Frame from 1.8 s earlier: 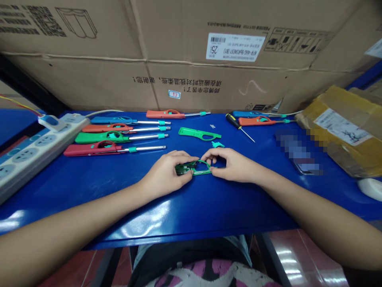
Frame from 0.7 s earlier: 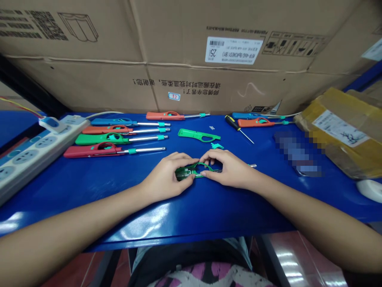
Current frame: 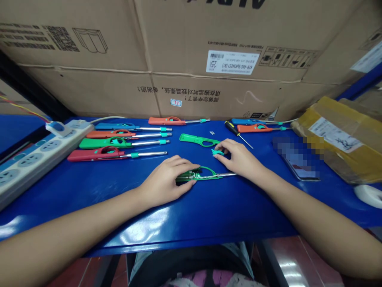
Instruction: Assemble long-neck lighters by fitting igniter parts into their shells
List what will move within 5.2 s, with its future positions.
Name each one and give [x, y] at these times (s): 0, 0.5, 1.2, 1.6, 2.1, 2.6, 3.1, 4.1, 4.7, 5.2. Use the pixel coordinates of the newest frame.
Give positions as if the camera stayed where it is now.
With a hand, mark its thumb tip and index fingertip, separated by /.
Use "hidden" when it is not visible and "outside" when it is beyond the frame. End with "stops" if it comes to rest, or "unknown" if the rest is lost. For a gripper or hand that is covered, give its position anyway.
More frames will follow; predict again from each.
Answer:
teal plastic trigger: [218, 152] [203, 166] [202, 169] [204, 170] [203, 171] [202, 171] [204, 172] [204, 173] [205, 170] [204, 168]
left hand: [194, 181]/[203, 167] [195, 171]/[201, 167] [197, 171]/[198, 170] [194, 179]/[197, 168] [195, 177]/[200, 169] [195, 177]/[201, 168] [195, 177]/[200, 169] [197, 181]/[204, 169] [194, 180]/[204, 176] [196, 178]/[202, 174]
right hand: [215, 155]/[216, 153] [205, 171]/[201, 163] [204, 173]/[199, 167] [209, 174]/[206, 171] [209, 173]/[203, 170] [207, 174]/[206, 171] [211, 174]/[211, 176] [211, 176]/[213, 180] [211, 172]/[212, 175] [209, 170]/[212, 174]

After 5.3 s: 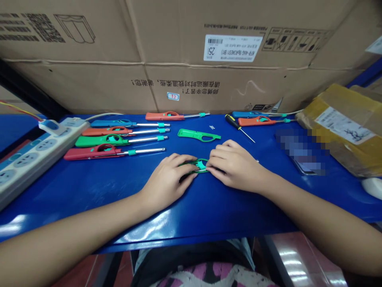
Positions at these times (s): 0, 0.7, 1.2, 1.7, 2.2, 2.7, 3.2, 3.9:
left hand: [195, 174]/[201, 171] [195, 173]/[198, 171] [195, 173]/[201, 171] [195, 173]/[198, 170] [194, 174]/[202, 164] [195, 173]/[204, 166] [195, 173]/[205, 165] [197, 175]/[205, 158]
right hand: [208, 167]/[211, 170] [206, 167]/[209, 170] [208, 167]/[208, 171] [208, 169]/[210, 173] [218, 171]/[220, 169] [214, 180]/[219, 178] [208, 166]/[209, 169] [207, 171]/[208, 174]

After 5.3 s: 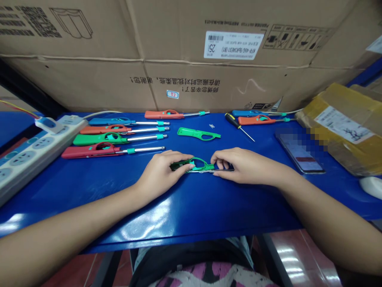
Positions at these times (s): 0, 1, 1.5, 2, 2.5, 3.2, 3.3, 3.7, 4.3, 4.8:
right hand: [215, 174]/[213, 169] [214, 164]/[210, 167] [215, 165]/[209, 167] [212, 163]/[209, 166] [212, 164]/[210, 167] [210, 161]/[209, 161] [208, 164]/[208, 163] [208, 162]/[206, 166] stops

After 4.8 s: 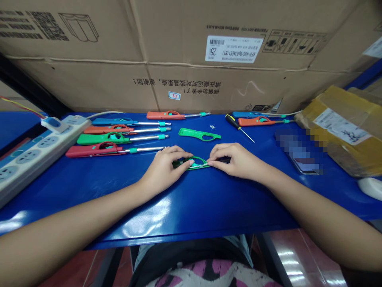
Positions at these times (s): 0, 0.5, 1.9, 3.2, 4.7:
left hand: [193, 161]/[195, 157] [196, 164]/[198, 160] [194, 168]/[196, 164] [193, 167]/[197, 164] [197, 168]/[199, 160]

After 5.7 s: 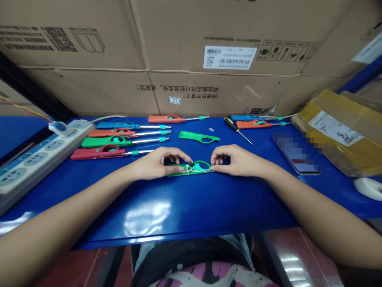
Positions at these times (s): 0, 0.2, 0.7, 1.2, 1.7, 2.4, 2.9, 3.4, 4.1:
green long-neck lighter body: [196, 169] [196, 169] [199, 168] [205, 166] stops
green half-shell cover: [199, 137] [199, 137] [199, 137] [205, 141] [199, 145] [203, 157] [203, 163] stops
left hand: [184, 170]/[191, 162] [185, 170]/[193, 165] [182, 175]/[200, 170] [191, 173]/[202, 164] [185, 154]/[191, 138] [190, 168]/[193, 155] [191, 171]/[195, 163] stops
right hand: [211, 169]/[213, 166] [210, 170]/[214, 167] [213, 165]/[216, 165] [216, 150]/[216, 149] [213, 141]/[216, 144] [215, 151]/[210, 151] [212, 171]/[207, 161] [212, 170]/[206, 161] [212, 170]/[203, 161]

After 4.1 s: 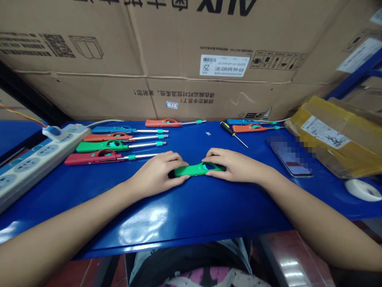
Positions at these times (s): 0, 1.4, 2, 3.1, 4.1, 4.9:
green long-neck lighter body: [201, 171] [198, 171] [200, 163] [198, 168] [202, 164] [202, 167]
green half-shell cover: [198, 169] [195, 169] [197, 161] [195, 167] [199, 163] [199, 165]
left hand: [188, 176]/[192, 169] [189, 176]/[190, 173] [184, 168]/[185, 167] [192, 176]/[200, 169] [189, 161]/[193, 164] [193, 175]/[196, 162]
right hand: [209, 174]/[200, 165] [203, 173]/[201, 169] [212, 163]/[211, 162] [203, 173]/[198, 169] [210, 167]/[202, 165] [203, 168]/[203, 168]

